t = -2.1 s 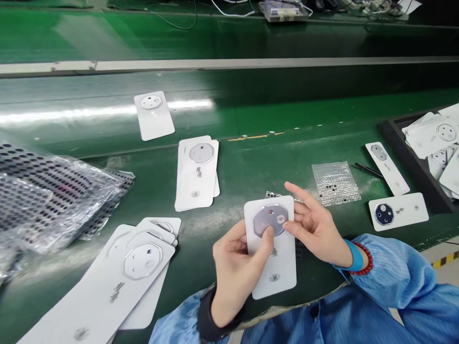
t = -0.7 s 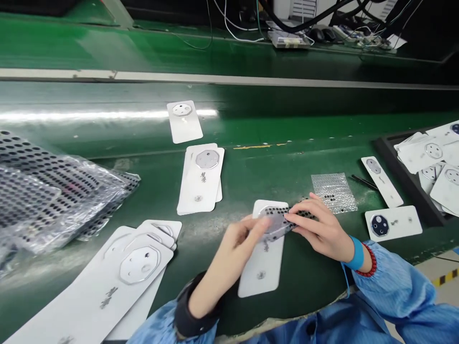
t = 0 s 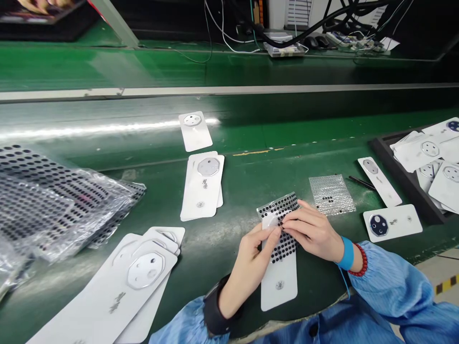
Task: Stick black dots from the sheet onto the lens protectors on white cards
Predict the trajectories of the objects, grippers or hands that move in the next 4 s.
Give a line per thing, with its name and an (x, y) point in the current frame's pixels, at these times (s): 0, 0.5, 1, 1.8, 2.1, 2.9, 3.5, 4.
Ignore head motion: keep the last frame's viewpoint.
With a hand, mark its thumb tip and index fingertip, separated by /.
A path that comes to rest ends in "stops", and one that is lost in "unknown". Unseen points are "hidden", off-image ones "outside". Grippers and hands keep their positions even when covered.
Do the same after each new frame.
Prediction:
white card with lens protector: (278, 266) (278, 266) (278, 266) (274, 245) (281, 253) (276, 255) (274, 257) (277, 252)
clear sheet of black dots: (281, 227) (285, 232) (285, 229) (309, 231) stops
left hand: (283, 229)/(292, 238) (285, 227)/(291, 244) (283, 224)/(289, 244) (270, 233)/(268, 222) (271, 242)/(278, 223) (269, 233)/(270, 220) (271, 233)/(273, 233) (275, 236)/(277, 235)
right hand: (289, 228)/(284, 231) (285, 229)/(284, 232) (287, 232)/(280, 234) (289, 227)/(280, 232) (287, 230)/(274, 233) (275, 248)/(264, 225) (284, 238)/(284, 197) (281, 240)/(279, 203)

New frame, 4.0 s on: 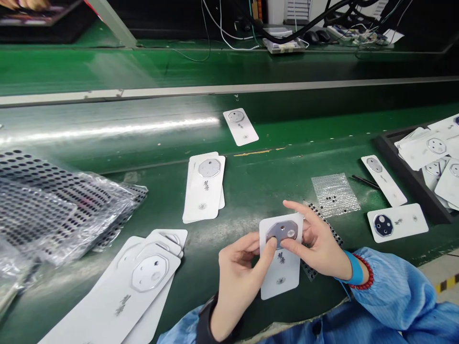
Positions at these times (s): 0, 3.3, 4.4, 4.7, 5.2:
white card with lens protector: (280, 255) outside stops
white card with lens protector: (240, 126) hidden (222, 246) (270, 234) (275, 245)
clear sheet of black dots: (316, 239) (308, 238) (311, 233) (302, 228) (304, 243)
right hand: (284, 243)/(282, 205) (304, 263)/(292, 226) (308, 230)/(297, 223) (301, 231)/(289, 219) (284, 228)/(278, 231)

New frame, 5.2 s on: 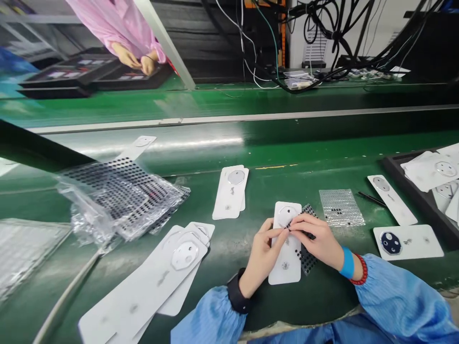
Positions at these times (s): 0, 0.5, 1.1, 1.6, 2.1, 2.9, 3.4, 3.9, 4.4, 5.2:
white card with lens protector: (286, 243) (286, 243) (283, 242) (287, 242) (269, 239) (286, 255) (286, 255) (278, 241) (289, 256) (285, 255)
clear sheet of black dots: (306, 239) (303, 236) (307, 237) (307, 237) (307, 237) (304, 227) (309, 231) (305, 231) stops
left hand: (289, 231)/(295, 236) (286, 230)/(293, 236) (284, 233)/(281, 224) (285, 240)/(282, 226) (267, 219)/(256, 208) (289, 234)/(296, 235) (287, 231)/(293, 234) (279, 230)/(268, 214) (290, 242)/(289, 231) (285, 241)/(284, 228)
right hand: (291, 230)/(286, 233) (291, 234)/(289, 239) (295, 225)/(292, 230) (296, 234)/(287, 230) (296, 233)/(286, 217) (296, 229)/(290, 234) (297, 229)/(293, 236) (297, 223)/(293, 228) (295, 232)/(284, 232) (292, 243)/(279, 228)

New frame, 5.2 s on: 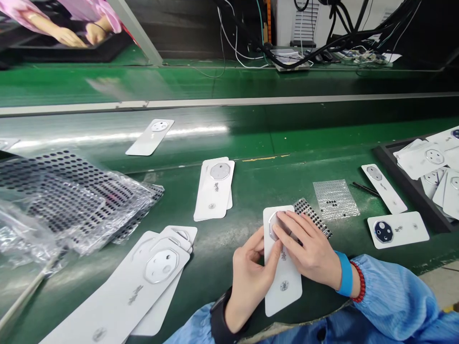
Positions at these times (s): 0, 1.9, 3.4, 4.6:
white card with lens protector: (282, 258) hidden (453, 195) (453, 195)
white card with lens protector: (151, 137) (188, 124) (288, 233) (289, 243)
clear sheet of black dots: (308, 227) (308, 227) (292, 237) (306, 229)
left hand: (281, 241)/(279, 226) (193, 114)/(186, 115) (290, 238)/(290, 232) (291, 253)/(275, 217)
right hand: (289, 241)/(274, 227) (334, 240)/(322, 226) (291, 231)/(285, 233) (293, 223)/(286, 228)

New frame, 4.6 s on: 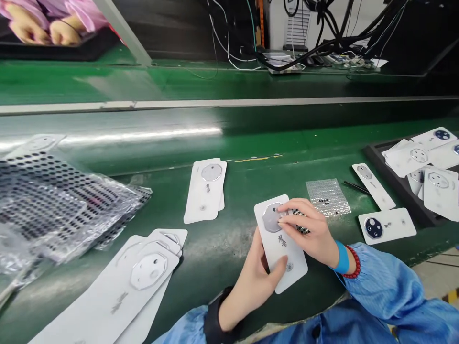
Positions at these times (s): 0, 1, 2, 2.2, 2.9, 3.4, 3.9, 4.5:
white card with lens protector: (281, 243) (275, 243) (269, 255) (273, 253) (248, 243) (268, 252) (268, 252) (255, 244)
clear sheet of black dots: (301, 227) (301, 227) (301, 227) (301, 227) (287, 235) (289, 231) (293, 244) (298, 241)
left hand: (284, 252)/(268, 217) (283, 251)/(272, 220) (259, 229)/(263, 227) (265, 236)/(270, 235) (244, 222)/(226, 207) (275, 231)/(278, 234) (275, 239)/(279, 237) (251, 227)/(228, 204)
right hand: (284, 222)/(277, 227) (283, 243)/(273, 224) (291, 228)/(280, 215) (274, 240)/(267, 224) (286, 249)/(278, 224) (290, 243)/(284, 234) (280, 234)/(274, 238) (289, 222)/(286, 228)

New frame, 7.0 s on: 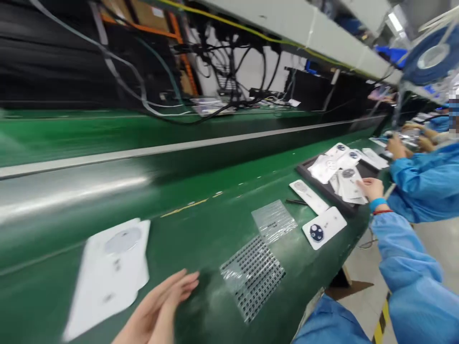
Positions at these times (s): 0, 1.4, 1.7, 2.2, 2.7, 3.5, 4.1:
white card with lens protector: outside outside outside outside (14, 207) (221, 264) (218, 267)
clear sheet of black dots: (252, 277) (242, 267) stops
left hand: (182, 283)/(186, 275) (234, 290)/(241, 299) (237, 292)/(243, 308) unknown
right hand: (358, 170)/(359, 175) (243, 286)/(230, 295) (243, 290)/(233, 305) (244, 276)/(245, 284) (249, 258)/(246, 265) (245, 258)/(235, 267) (244, 278)/(229, 267)

